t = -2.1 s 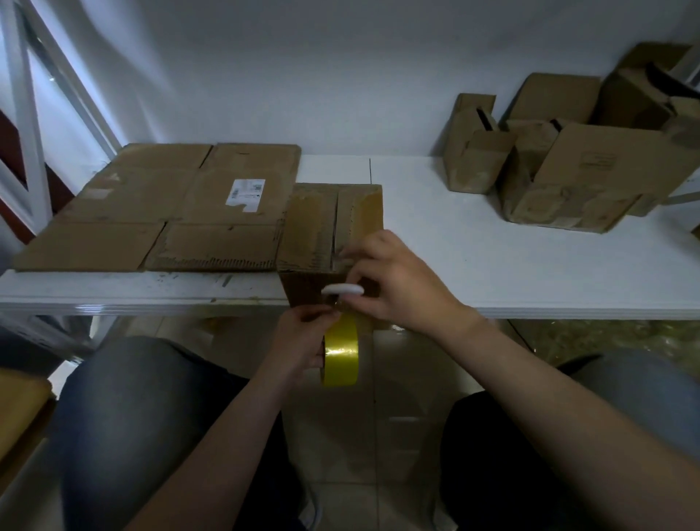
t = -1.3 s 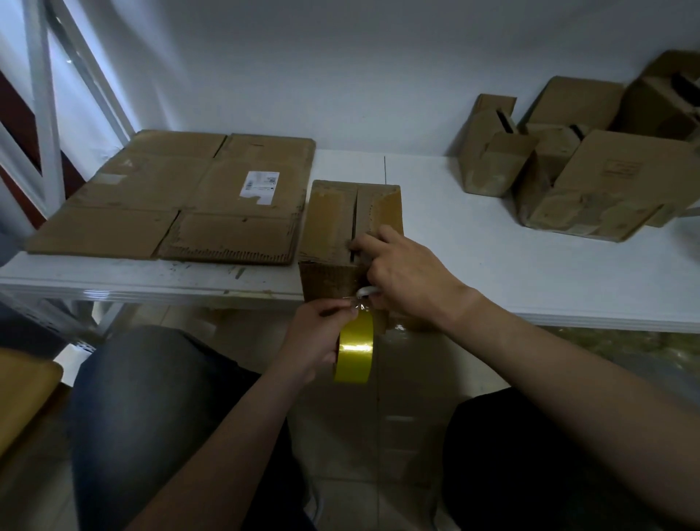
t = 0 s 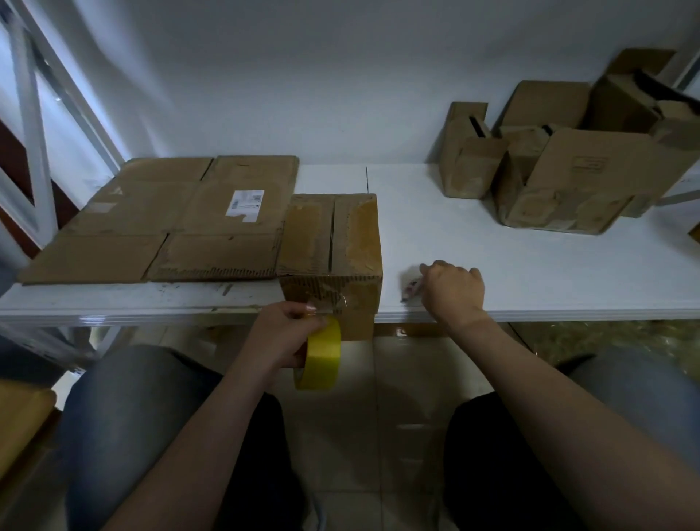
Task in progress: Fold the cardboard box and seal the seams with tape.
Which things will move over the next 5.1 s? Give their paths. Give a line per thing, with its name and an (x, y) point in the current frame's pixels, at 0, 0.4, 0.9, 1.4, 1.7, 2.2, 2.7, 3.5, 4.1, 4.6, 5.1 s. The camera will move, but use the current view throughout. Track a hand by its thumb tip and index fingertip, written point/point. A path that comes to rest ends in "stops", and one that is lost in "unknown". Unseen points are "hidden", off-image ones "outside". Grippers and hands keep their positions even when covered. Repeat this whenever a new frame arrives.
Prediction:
yellow tape roll: (318, 355) (310, 361) (311, 360) (319, 346) (330, 322) (336, 309) (358, 306) (432, 289) (408, 278) (401, 270) (399, 269)
small white oval cutter: (412, 288) hidden hidden hidden (407, 301) hidden hidden hidden hidden hidden hidden
left hand: (328, 317)/(320, 306) (317, 319)/(309, 310) (317, 321)/(308, 313) (304, 298)/(308, 298) (305, 287)/(313, 284) (301, 269)/(303, 284) (275, 255)/(275, 272) (250, 257)/(248, 262) (258, 261)/(262, 265) (269, 260)/(278, 260) (313, 247)/(320, 230)
right hand: (435, 280)/(433, 276) (323, 266)/(326, 242) (342, 303)/(327, 243) (319, 293)/(324, 267) (309, 336)/(330, 285) (336, 325)/(323, 284) (347, 312)/(332, 270) (417, 303)/(404, 276) (394, 289)/(381, 269) (392, 288)/(381, 266) (389, 288)/(380, 266)

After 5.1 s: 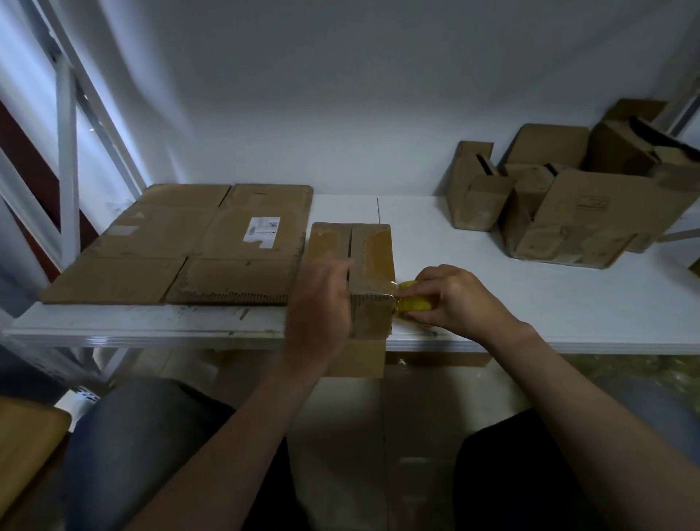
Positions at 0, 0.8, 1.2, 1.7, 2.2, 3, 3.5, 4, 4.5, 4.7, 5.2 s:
small brown cardboard box: (350, 287) (350, 287) (350, 287) (349, 287) (345, 288) (343, 288) (339, 285) (337, 281) (336, 281) (334, 280) (369, 266)
yellow tape roll: (417, 299) (417, 300) (416, 302) (410, 301) (402, 298) (396, 297) (393, 299) (405, 302) (405, 299) (395, 296) (408, 295)
left hand: (337, 276)/(343, 260) (365, 282)/(337, 253) (337, 269)/(311, 239) (372, 302)/(326, 239) (308, 296)/(303, 298) (304, 297)/(303, 299) (301, 270)/(293, 268) (369, 280)/(337, 254) (371, 277)/(339, 256) (378, 285)/(338, 260) (380, 276)/(382, 259)
right hand: (406, 318)/(398, 296) (407, 316)/(396, 294) (405, 314)/(392, 285) (381, 302)/(389, 283) (382, 295)/(384, 277) (378, 293)/(382, 277) (367, 304)/(372, 274) (397, 315)/(401, 280) (393, 310)/(392, 283) (380, 304)/(382, 289) (398, 306)/(394, 268)

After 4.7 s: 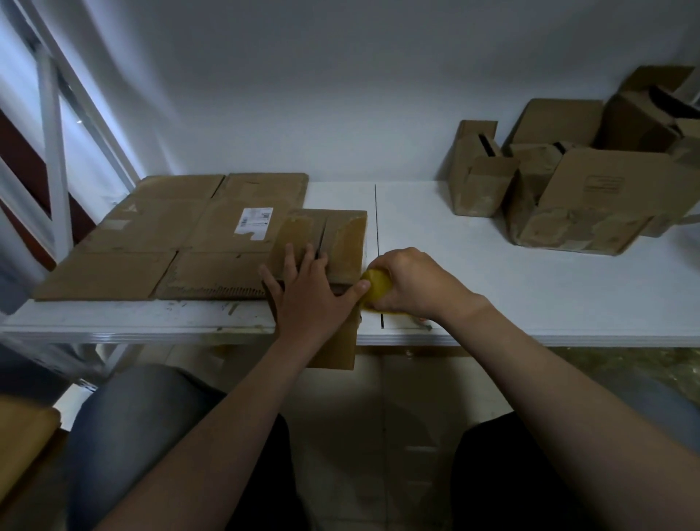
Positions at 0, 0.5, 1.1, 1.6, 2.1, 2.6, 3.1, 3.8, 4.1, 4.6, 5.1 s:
small brown cardboard box: (319, 274) (356, 258) (346, 238) (349, 235) (349, 234) (356, 228) (391, 267) (399, 258) (399, 256) (399, 257) (393, 254)
yellow tape roll: (385, 289) (399, 288) (378, 283) (382, 286) (382, 286) (379, 292) (381, 352) (375, 323) (374, 323) (375, 327) (379, 349)
small white oval cutter: (421, 321) (421, 321) (421, 321) (420, 310) (427, 255) (399, 223) (429, 279) (394, 228) (374, 258) (371, 263) (369, 262)
left hand: (364, 278)/(325, 252) (367, 269)/(371, 250) (345, 254)/(339, 238) (343, 246)/(339, 238) (340, 240)/(340, 243) (347, 239)/(349, 228) (364, 274)/(362, 257) (363, 246)/(372, 240) (347, 262)/(334, 240) (378, 284)/(368, 291) (377, 308)/(379, 311)
right hand: (366, 299)/(370, 283) (385, 301)/(381, 260) (373, 281)/(381, 252) (412, 311)/(436, 311) (417, 260)/(427, 260) (395, 224)/(398, 227) (419, 277)/(428, 287) (397, 222)/(390, 217) (375, 259)/(365, 249) stops

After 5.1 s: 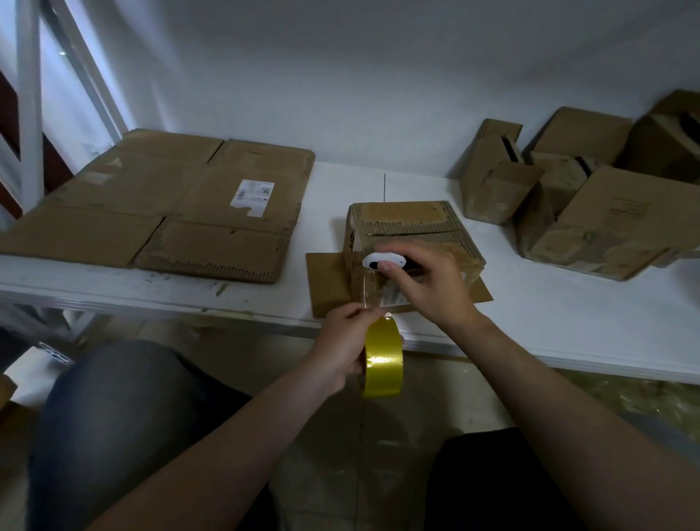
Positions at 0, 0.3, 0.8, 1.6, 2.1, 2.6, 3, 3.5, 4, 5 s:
small brown cardboard box: (409, 255) (409, 253) (408, 254) (408, 255) (409, 256) (411, 255) (410, 255) (412, 256) (402, 254) (406, 276)
yellow tape roll: (382, 357) (378, 358) (377, 354) (340, 361) (335, 276) (334, 274) (333, 275) (331, 275) (330, 272) (355, 313)
small white oval cutter: (384, 262) (389, 281) (385, 293) (404, 292) (415, 232) (421, 225) (421, 225) (421, 225) (416, 220) (461, 231)
left hand: (382, 310)/(383, 313) (381, 309)/(384, 311) (378, 304)/(379, 306) (361, 309)/(362, 311) (378, 233)/(361, 238) (375, 240)/(358, 243) (375, 242)/(356, 242) (373, 239)/(357, 240) (358, 227)/(346, 230) (353, 271)/(343, 254)
right hand: (384, 262)/(379, 248) (388, 284)/(385, 266) (375, 303)/(369, 288) (401, 297)/(397, 283) (411, 229)/(417, 223) (374, 256)/(378, 249) (380, 288)/(383, 245) (359, 266)/(386, 257) (420, 222)/(428, 219) (462, 231)/(478, 256)

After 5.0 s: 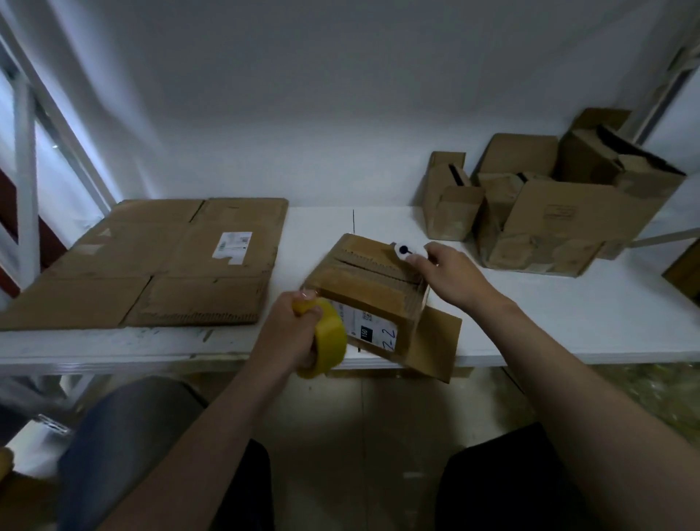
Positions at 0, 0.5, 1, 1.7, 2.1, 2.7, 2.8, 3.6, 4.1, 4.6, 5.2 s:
small brown cardboard box: (372, 298) (364, 297) (354, 299) (354, 299) (354, 299) (354, 299) (354, 299) (354, 299) (350, 283) (347, 264) (340, 255)
yellow tape roll: (320, 336) (297, 286) (274, 308) (316, 339) (349, 327) (393, 336) (389, 319) (442, 311) (415, 297) (409, 276) (400, 271)
small white oval cutter: (407, 252) (406, 278) (428, 296) hidden hidden hidden hidden hidden hidden (439, 323) (439, 323)
left hand: (318, 300)/(310, 286) (310, 268)/(302, 245) (291, 291)/(282, 261) (316, 303)/(325, 282) (327, 295)/(333, 278) (316, 278)/(320, 277) (312, 272)/(314, 274) (284, 283)/(282, 283) (294, 275)/(302, 277) (299, 248)/(289, 244) (374, 271)/(365, 246)
right hand: (410, 252)/(428, 272) (405, 280)/(411, 296) (427, 292)/(442, 317) (378, 303)/(386, 290) (333, 343)/(352, 295) (374, 335)/(359, 293) (385, 335)/(368, 288) (432, 327)/(420, 306) (404, 313)/(393, 294) (402, 291)/(390, 271) (392, 284)/(380, 263)

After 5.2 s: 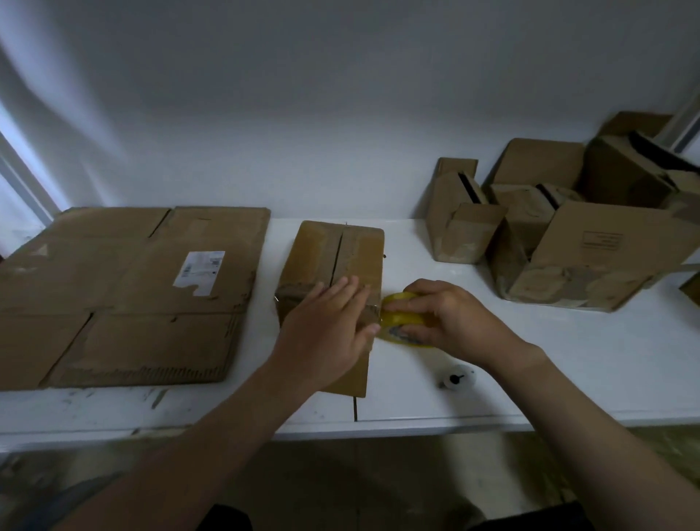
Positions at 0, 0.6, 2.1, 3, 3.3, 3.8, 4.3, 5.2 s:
small brown cardboard box: (331, 296) (331, 297) (344, 306) (343, 303) (342, 304) (328, 292) (332, 290) (337, 286)
yellow tape roll: (408, 319) (406, 320) (407, 336) (409, 338) (406, 336) (397, 325) (407, 329) (370, 351)
left hand: (376, 321)/(364, 283) (316, 281)/(283, 259) (300, 314)/(293, 319) (309, 294)/(293, 293) (344, 305)/(295, 271) (360, 297)/(320, 262) (376, 302)/(307, 262) (347, 313)/(333, 279)
right hand: (399, 334)/(383, 307) (399, 332)/(383, 307) (367, 317)/(369, 280) (364, 317)/(365, 277) (360, 316)/(361, 277) (374, 337)/(369, 268) (390, 332)/(393, 301) (349, 349)/(360, 320)

